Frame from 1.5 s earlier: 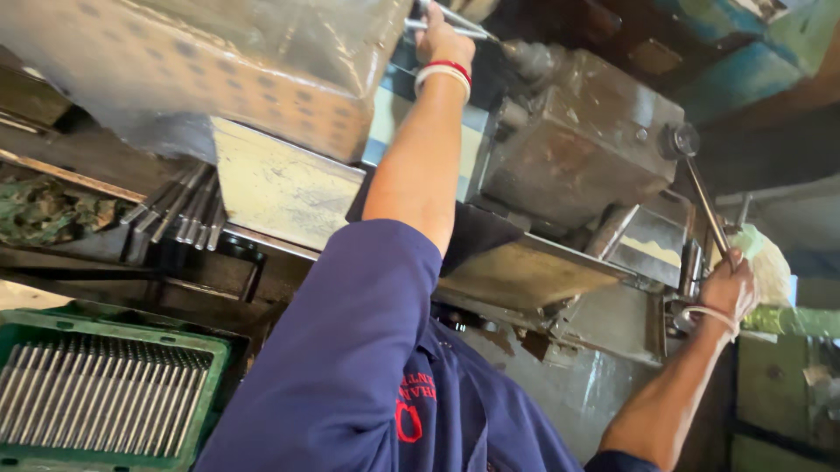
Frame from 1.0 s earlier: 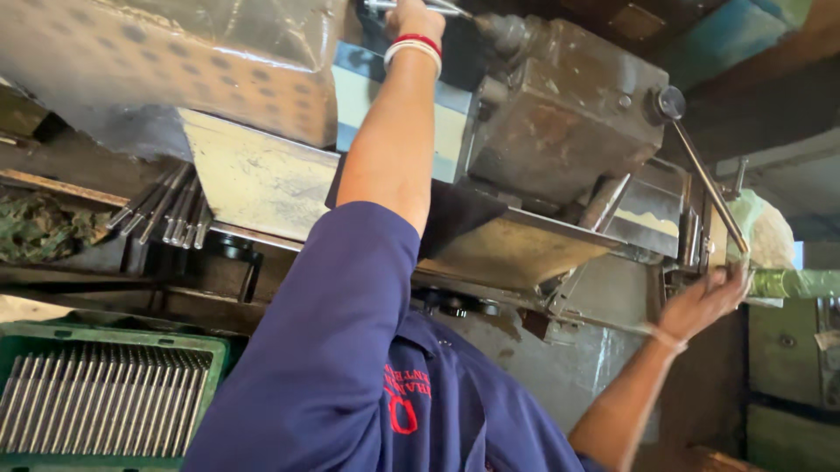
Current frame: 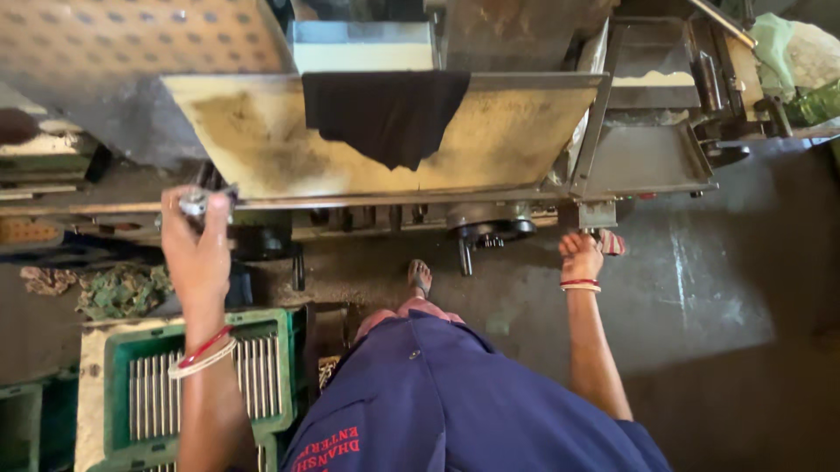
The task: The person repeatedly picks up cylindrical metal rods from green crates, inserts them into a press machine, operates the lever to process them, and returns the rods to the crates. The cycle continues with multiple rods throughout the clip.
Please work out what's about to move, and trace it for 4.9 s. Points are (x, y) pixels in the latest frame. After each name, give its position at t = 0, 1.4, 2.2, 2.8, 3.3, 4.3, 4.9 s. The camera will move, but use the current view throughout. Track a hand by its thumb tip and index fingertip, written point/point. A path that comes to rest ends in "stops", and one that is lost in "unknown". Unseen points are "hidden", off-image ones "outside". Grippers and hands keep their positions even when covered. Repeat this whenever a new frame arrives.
steel rod: (199, 205) (193, 359) (221, 387) (215, 370) (282, 344) (283, 333) hidden
steel rod: hidden hidden hidden hidden hidden (215, 439) (200, 397)
thin metal hex key: (585, 235) hidden (195, 356) (240, 349) (269, 344) hidden hidden
small metal clamp collar: (193, 205) (175, 368) (169, 374) (154, 400) (148, 447) outside (198, 397)
left hand: (220, 198)/(207, 201) (179, 344)/(191, 353) (171, 349)/(194, 365) (135, 378)/(167, 379) (124, 460)/(147, 440) outside (178, 397)/(187, 388)
right hand: (591, 229)/(582, 225) (213, 339)/(230, 354) (194, 361)/(207, 358) (213, 388)/(210, 380) (283, 339)/(270, 344) (219, 417)/(212, 419) (192, 414)/(191, 400)

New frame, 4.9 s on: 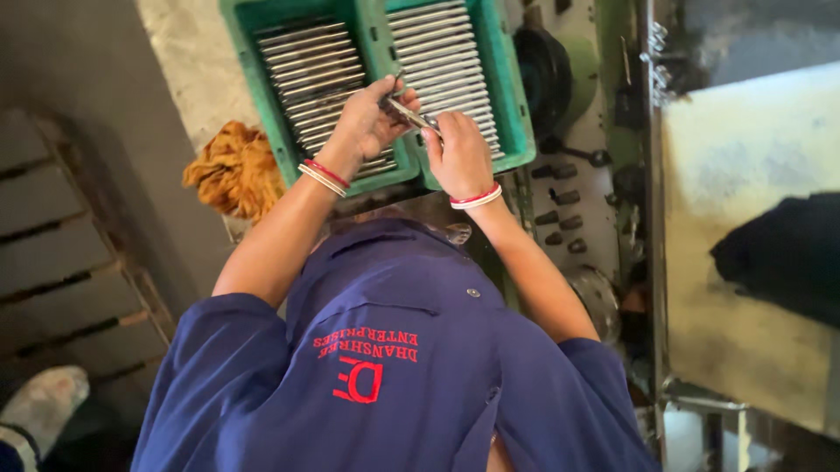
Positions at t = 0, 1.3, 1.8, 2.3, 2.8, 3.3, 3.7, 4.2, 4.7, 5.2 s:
steel rod: (415, 117) (498, 114) (517, 114) (387, 93) (471, 118) (481, 120) (472, 186) (520, 171) (478, 179) (477, 113)
thin metal hex key: hidden (512, 142) (516, 152) (515, 188) (515, 217) (515, 241) (532, 202) (518, 207) (534, 287) (544, 335)
small metal clamp collar: (391, 102) (498, 109) (519, 109) (385, 54) (478, 110) (483, 116) (514, 153) (523, 169) (526, 142) (512, 70)
left hand: (388, 80)/(399, 88) (533, 107)/(512, 134) (556, 108)/(525, 130) (379, 33)/(392, 42) (488, 116)/(483, 113) (515, 123)/(493, 140) (545, 165)/(512, 176) (553, 182)/(524, 189) (540, 131)/(523, 140) (521, 45)/(522, 54)
right hand: (424, 129)/(436, 121) (520, 149)/(515, 186) (525, 156)/(506, 193) (498, 279)/(501, 287) (507, 284)/(507, 296) (524, 245)/(511, 248) (529, 214)/(532, 205) (521, 212)/(507, 234) (538, 213)/(533, 240) (537, 329)/(542, 332)

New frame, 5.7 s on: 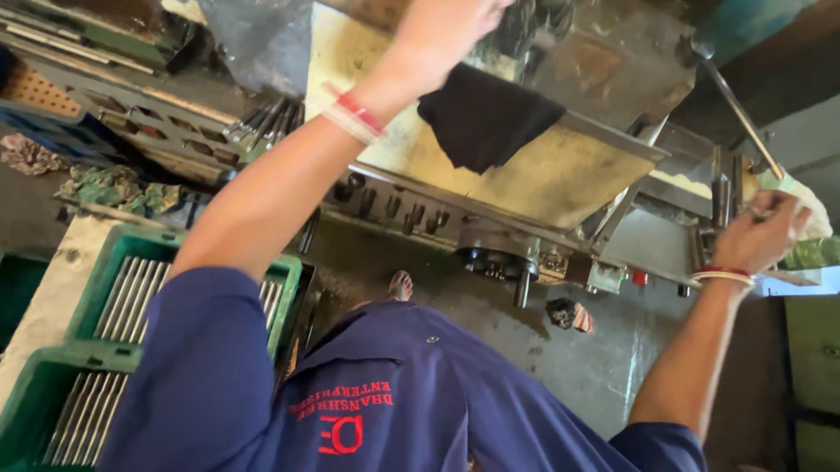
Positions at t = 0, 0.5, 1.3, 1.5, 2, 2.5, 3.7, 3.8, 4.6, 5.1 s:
steel rod: hidden outside (512, 2) (515, 5) (509, 12) (511, 24) (502, 17) (504, 13) (494, 8) (486, 30)
steel rod: (411, 146) (525, 45) (519, 55) (519, 58) (523, 41) hidden (514, 13) (518, 9) (513, 5) hidden
long metal lever with round hub: (742, 115) (768, 84) (767, 65) (768, 66) (764, 65) (765, 75) (748, 89) (752, 83) (760, 80) (768, 100)
thin metal hex key: hidden hidden hidden hidden (808, 219) (805, 231) hidden hidden (797, 226) (691, 268)
small metal clamp collar: hidden outside outside outside outside (491, 11) hidden hidden (461, 8) (462, 28)
left hand: (502, 12)/(499, 16) outside outside outside outside outside/(504, 11) outside/(489, 5) outside outside/(487, 3) outside
right hand: (758, 212)/(762, 206) (796, 148)/(789, 170) (793, 146)/(783, 164) (797, 150)/(787, 166) (793, 148)/(783, 168) (801, 146)/(788, 165) (789, 150)/(778, 183) (788, 149)/(777, 174) (774, 168)/(793, 162) (606, 315)/(643, 317)

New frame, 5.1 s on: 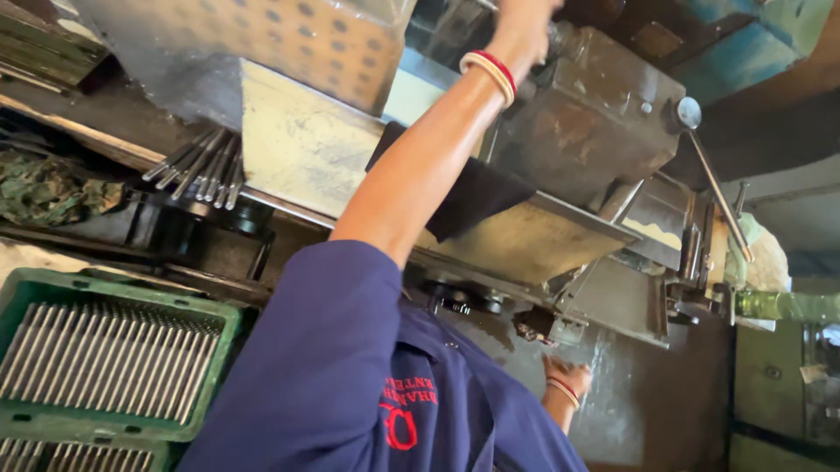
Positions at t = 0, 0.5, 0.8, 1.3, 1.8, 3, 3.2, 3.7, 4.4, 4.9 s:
steel rod: (423, 67) (365, 187) (120, 287) (64, 379) (26, 430) (88, 411) (167, 383) (176, 386) stops
thin metal hex key: (629, 323) (547, 343) (449, 349) (130, 368) hidden hidden hidden (168, 374) (165, 369) (164, 382)
small metal clamp collar: (395, 63) (360, 184) (119, 281) (61, 375) (23, 426) outside outside hidden hidden (42, 453)
left hand: outside (390, 216)/(371, 194) (143, 273)/(128, 266) (78, 346)/(95, 368) (24, 396)/(26, 415) outside/(26, 409) outside (72, 449)/(67, 459) (75, 459)/(77, 465) (56, 471)/outside
right hand: (545, 354)/(581, 355) (546, 321)/(542, 323) (495, 332)/(492, 332) (140, 368)/(152, 380) (95, 365)/(106, 383) (124, 399)/(114, 384) (181, 374)/(164, 372) (186, 367)/(174, 375) (183, 363)/(167, 369) (187, 367)/(166, 383)

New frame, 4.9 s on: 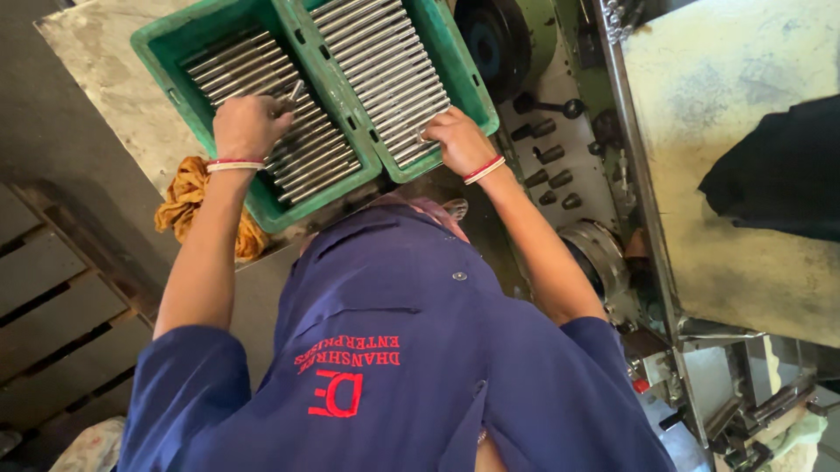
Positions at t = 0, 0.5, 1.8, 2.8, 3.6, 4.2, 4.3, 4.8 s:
steel rod: (282, 105) (410, 111) (452, 113) (415, 139) (450, 106) (378, 108) (389, 116) (434, 111)
thin metal hex key: (423, 135) hidden hidden (511, 107) hidden hidden hidden hidden
small metal clamp collar: (295, 92) (419, 104) (449, 54) (449, 88) (474, 32) (378, 59) (394, 64) (448, 57)
left hand: (292, 115)/(280, 111) (413, 126)/(398, 120) (439, 38)/(455, 50) (484, 94)/(462, 117) (472, 5)/(473, 23) (369, 41)/(378, 45) (384, 44)/(393, 50) (451, 31)/(455, 37)
right hand: (446, 141)/(425, 137) (423, 116)/(427, 105) (463, 150)/(470, 134) (482, 143)/(487, 130) (550, 160)/(550, 191) (486, 323)/(486, 336) (473, 330)/(475, 339) (513, 314)/(508, 324)

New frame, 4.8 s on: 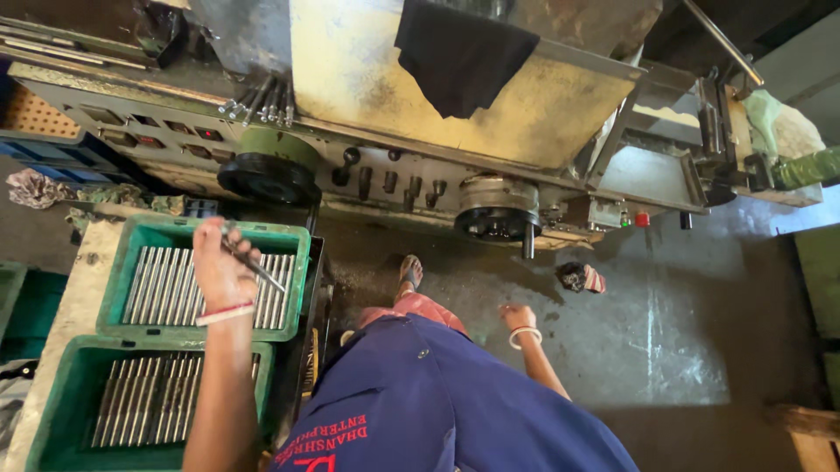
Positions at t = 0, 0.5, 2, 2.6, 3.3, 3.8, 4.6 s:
steel rod: (257, 267) hidden (530, 2) (524, 10) (521, 1) outside outside
long metal lever with round hub: (722, 39) (722, 39) (771, 23) (766, 36) stops
left hand: (210, 224)/(217, 224) outside outside outside outside outside outside
right hand: (494, 299)/(501, 309) (684, 170)/(685, 168) (807, 59)/(797, 84) (803, 75)/(785, 104) (806, 79)/(780, 111) (808, 70)/(783, 103) (806, 78)/(787, 112)

